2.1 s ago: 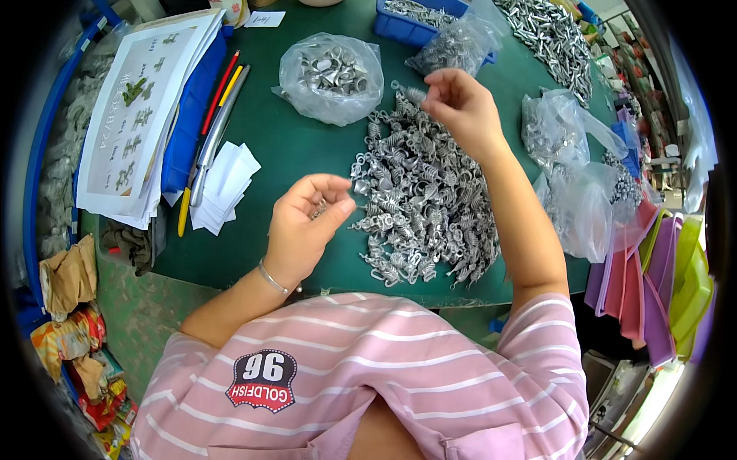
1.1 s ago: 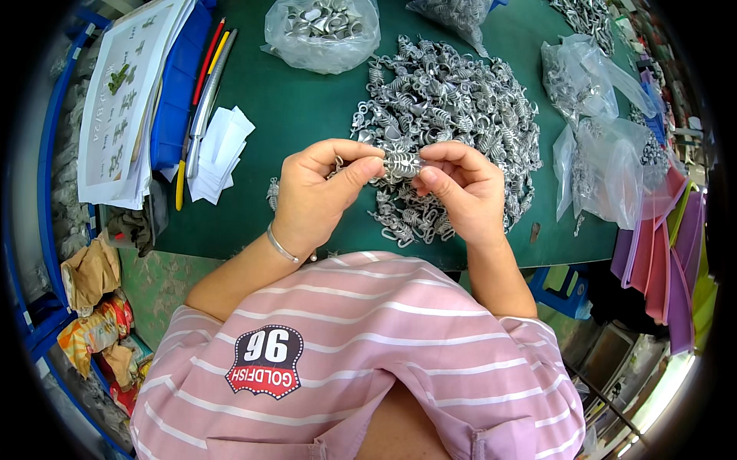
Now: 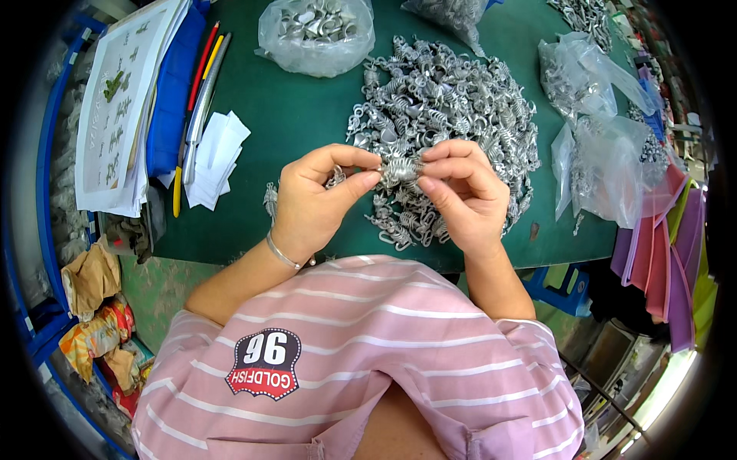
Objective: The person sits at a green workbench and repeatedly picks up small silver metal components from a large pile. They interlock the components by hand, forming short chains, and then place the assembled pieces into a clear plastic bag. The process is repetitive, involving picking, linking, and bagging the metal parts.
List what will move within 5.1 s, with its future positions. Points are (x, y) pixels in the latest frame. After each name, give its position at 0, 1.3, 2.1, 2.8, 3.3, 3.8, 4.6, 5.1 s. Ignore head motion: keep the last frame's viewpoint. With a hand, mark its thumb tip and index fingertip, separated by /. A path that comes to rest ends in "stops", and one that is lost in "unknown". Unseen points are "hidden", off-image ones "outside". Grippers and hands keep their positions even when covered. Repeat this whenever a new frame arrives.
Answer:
silver fishbone-shaped metal piece: hidden (403, 55) (391, 163) (390, 164) (392, 170) (363, 191) (360, 194) hidden
bunch of silver fishbone pieces: (335, 177) (328, 175) (337, 179) (333, 176) (331, 178) (349, 199) (352, 189) (343, 173)
left hand: (374, 178)/(374, 157) (362, 172)/(361, 161) (374, 177)/(373, 162) (372, 178)/(367, 158) (372, 180)/(364, 162) (358, 156)/(379, 158) (372, 158)/(382, 163) (379, 175)/(380, 157)
right hand: (423, 184)/(426, 170) (406, 58)/(406, 47) (415, 167)/(413, 146) (414, 172)/(420, 155) (412, 180)/(418, 162) (406, 205)/(391, 196) (414, 185)/(427, 148) (425, 178)/(424, 167)

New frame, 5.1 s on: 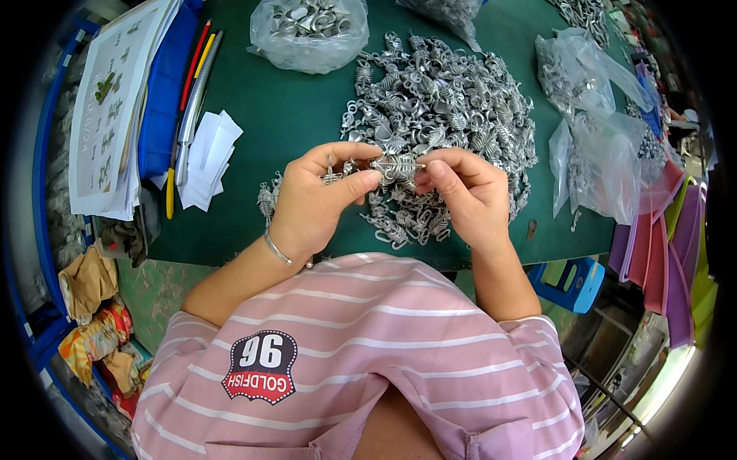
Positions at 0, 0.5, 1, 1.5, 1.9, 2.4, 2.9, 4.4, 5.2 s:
silver fishbone-shaped metal piece: (398, 168) (396, 167) (395, 171) outside hidden hidden hidden hidden hidden
silver fishbone-shaped metal piece: hidden hidden hidden hidden hidden (511, 88) (411, 175) (404, 176) (409, 169)
bunch of silver fishbone pieces: (339, 170) (337, 169) (336, 172) (318, 168) (311, 161) (327, 168) (344, 172) stops
left hand: (375, 172)/(376, 154) (373, 173)/(369, 154) (372, 177)/(370, 158) (350, 162)/(348, 151) (339, 160)/(336, 150) (360, 166)/(359, 154) (384, 161)/(387, 166) (381, 173)/(378, 172) (380, 180)/(382, 165)
right hand: (422, 175)/(421, 164) (420, 180)/(424, 169) (419, 179)/(425, 169) outside outside (516, 101)/(518, 84) (415, 190)/(431, 139) (421, 187)/(424, 170) (426, 186)/(431, 164)

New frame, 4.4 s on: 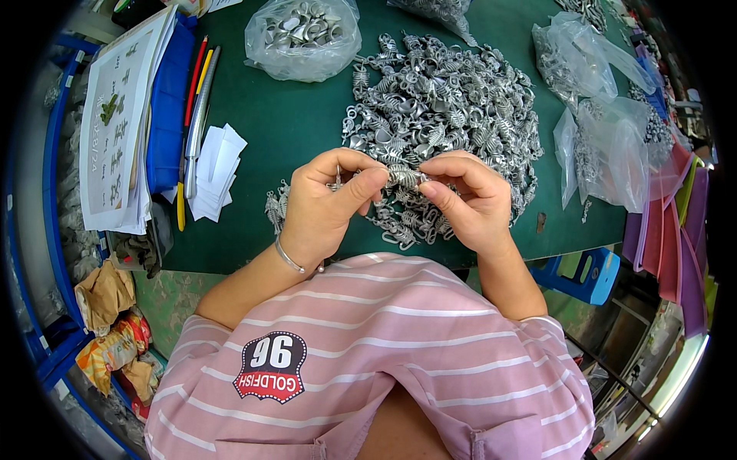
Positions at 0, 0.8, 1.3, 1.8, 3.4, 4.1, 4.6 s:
silver fishbone-shaped metal piece: (404, 177) (410, 170) (405, 167) (383, 181) hidden hidden hidden
bunch of silver fishbone pieces: (337, 182) (343, 179) (346, 177) (373, 204) (348, 175) (362, 190) (360, 190)
left hand: (381, 176)/(379, 174) (381, 182)/(382, 167) (375, 163)/(379, 157) (383, 180)/(396, 164) (388, 179)/(383, 160) stops
right hand: (423, 187)/(425, 170) (427, 185)/(431, 163) (429, 189)/(438, 174) (452, 144)/(462, 129) (431, 170)/(431, 157) (422, 187)/(430, 168) (428, 184)/(436, 166)

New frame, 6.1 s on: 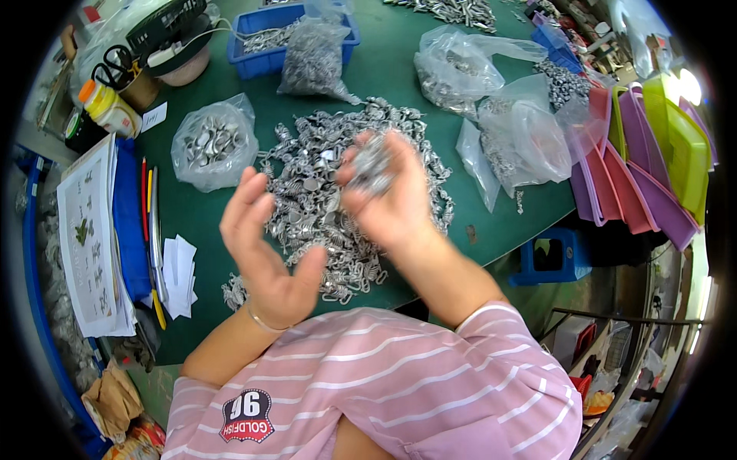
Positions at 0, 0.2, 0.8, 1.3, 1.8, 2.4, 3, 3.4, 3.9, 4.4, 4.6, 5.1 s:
silver fishbone-shaped metal piece: hidden hidden hidden (330, 228) (328, 237) (331, 236) (335, 243) (324, 214) (328, 22) hidden hidden hidden
bunch of silver fishbone pieces: (371, 164) (481, 54) hidden hidden hidden hidden hidden hidden hidden hidden hidden hidden
left hand: (319, 243)/(268, 193) (288, 236)/(251, 194) (296, 241)/(286, 212) (311, 243)/(311, 228) (311, 246)/(311, 233) (296, 234)/(303, 235) (304, 242)/(308, 241) (297, 239)/(292, 225) (277, 240)/(273, 228) (270, 227)/(267, 215) (255, 223)/(253, 211) (226, 235)/(221, 222)
right hand: (397, 126)/(369, 130) (492, 34)/(482, 35) (369, 167)/(373, 151) (346, 229)/(338, 217) (347, 240)/(339, 227) (348, 244)/(349, 213) (354, 250)/(351, 233) (344, 212)/(343, 201) (333, 18)/(335, 19) (344, 0)/(341, 12) outside (278, 93)/(274, 81)

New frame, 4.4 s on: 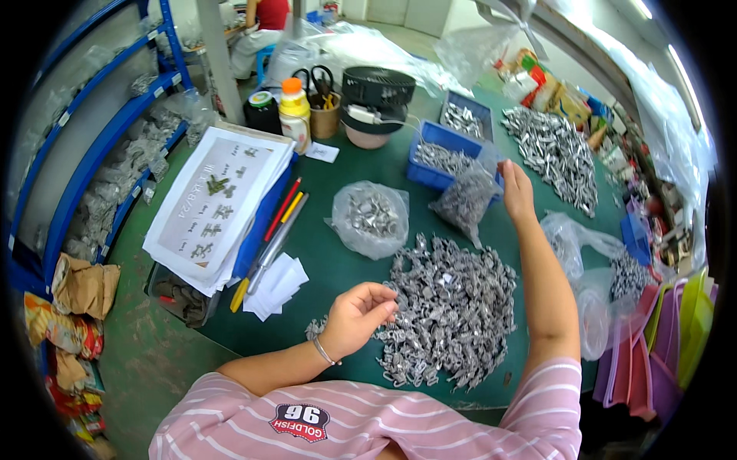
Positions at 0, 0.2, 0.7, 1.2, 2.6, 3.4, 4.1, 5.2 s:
small silver metal ring: hidden hidden (448, 213) (465, 139) hidden hidden hidden hidden
left hand: (391, 305)/(393, 295) (384, 296)/(386, 287) (355, 290)/(356, 279) (362, 277)/(361, 265) (404, 308)/(413, 287) (405, 296)/(400, 295) (425, 274)/(421, 270) (420, 288)/(416, 289)
right hand: (506, 163)/(497, 168) (495, 149)/(491, 152) (445, 218)/(445, 207) (465, 148)/(465, 137) (449, 312)/(450, 304) (438, 279)/(443, 271) (446, 291)/(446, 278) (469, 217)/(471, 221)

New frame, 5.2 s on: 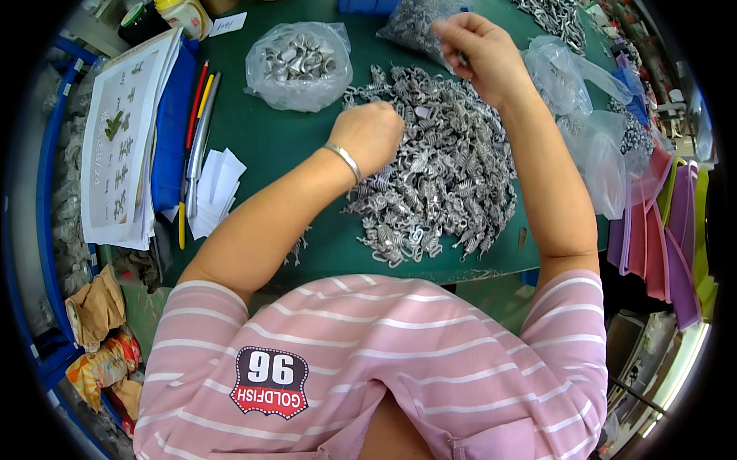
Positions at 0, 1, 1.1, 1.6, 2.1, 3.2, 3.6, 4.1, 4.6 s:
handful of silver ring blanks: hidden hidden hidden (355, 145) hidden hidden (352, 161) (332, 171) (307, 128)
handful of silver ring blanks: (456, 55) (484, 90) (493, 106) (460, 151) hidden (446, 197) (492, 179) (441, 190) (424, 108)
left hand: (391, 135)/(388, 137) (396, 133)/(396, 133) (399, 134)/(396, 132) (383, 121)/(383, 120) (401, 158)/(389, 154) (412, 180)/(405, 169) (369, 140)/(378, 137) (345, 177)/(335, 169) (304, 85)/(317, 76)
right hand: (437, 30)/(440, 36) (469, 77)/(463, 70) (484, 85)/(476, 80) (451, 161)/(455, 152) (417, 159)/(414, 154) (446, 192)/(443, 188) (463, 189)/(469, 184) (439, 191)/(438, 184) (426, 58)/(401, 69)

